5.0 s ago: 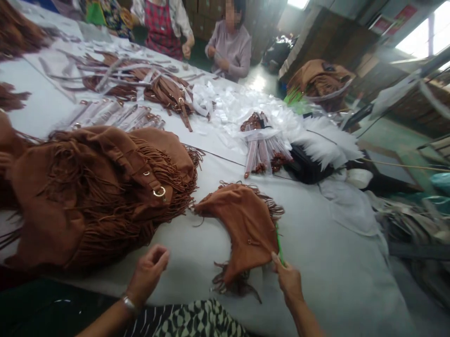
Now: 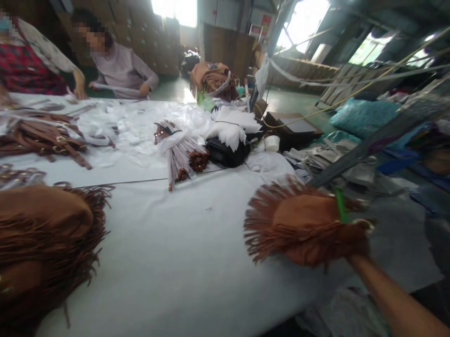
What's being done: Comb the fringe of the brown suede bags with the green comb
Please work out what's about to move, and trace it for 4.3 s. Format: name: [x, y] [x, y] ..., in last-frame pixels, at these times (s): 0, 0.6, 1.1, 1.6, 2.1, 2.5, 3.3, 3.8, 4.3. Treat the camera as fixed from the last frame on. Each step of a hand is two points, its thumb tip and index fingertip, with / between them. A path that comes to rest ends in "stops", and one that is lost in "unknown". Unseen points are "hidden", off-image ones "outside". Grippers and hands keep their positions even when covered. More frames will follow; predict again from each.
green wide-tooth comb: hidden [336, 228] [152, 283] [170, 257] [157, 253] [155, 222] [161, 224] [138, 233] [156, 261]
brown suede fringed bag: hidden [316, 279] [159, 297] [179, 290] [189, 276] [195, 277] [142, 320] outside outside

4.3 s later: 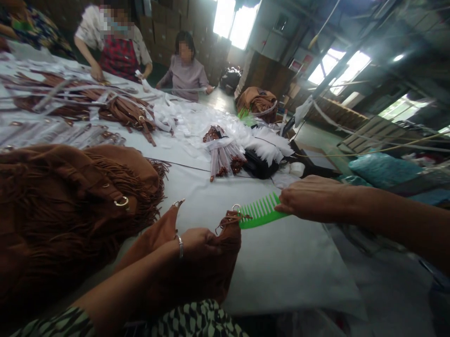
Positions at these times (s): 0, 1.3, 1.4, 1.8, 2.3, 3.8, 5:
green wide-tooth comb: [262, 214] [271, 217] [272, 200] [218, 218] [236, 200] [268, 207] [273, 195]
brown suede fringed bag: [193, 267] [198, 249] [199, 252] [188, 251] [197, 247] [181, 256] [158, 255]
left hand: [220, 252]/[207, 254] [217, 226]/[205, 231] [219, 234]/[204, 235] [216, 262]/[204, 257] [224, 270]/[223, 262] [206, 263]/[194, 265] [202, 253]/[187, 256]
right hand: [277, 210]/[296, 210] [265, 228]/[259, 234] [261, 216]/[255, 213] [246, 230]/[243, 230] [246, 216]/[251, 220] [266, 224]/[273, 229] [261, 221]/[259, 222]

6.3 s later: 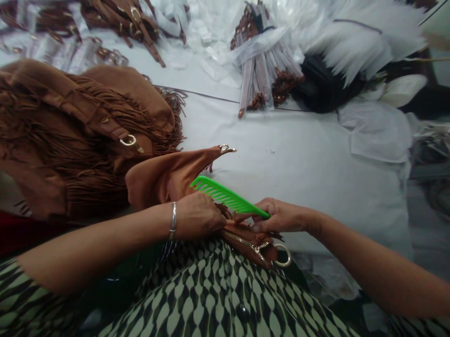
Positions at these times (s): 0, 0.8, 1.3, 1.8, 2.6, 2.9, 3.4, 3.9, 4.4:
green wide-tooth comb: [231, 198] [282, 137] [227, 178] [318, 200] [314, 203] [269, 165] [278, 162] [372, 157] hidden
brown suede fringed bag: [193, 201] [177, 205] [155, 211] [272, 202] [228, 203] [233, 203] [221, 195] [226, 193] [222, 199]
right hand: [253, 229]/[240, 224] [289, 153]/[280, 164] [238, 199]/[233, 200] [313, 201]/[311, 203] [315, 217]/[310, 208] [276, 182]/[271, 173] [277, 174]/[277, 166] [347, 182]/[349, 171] unknown

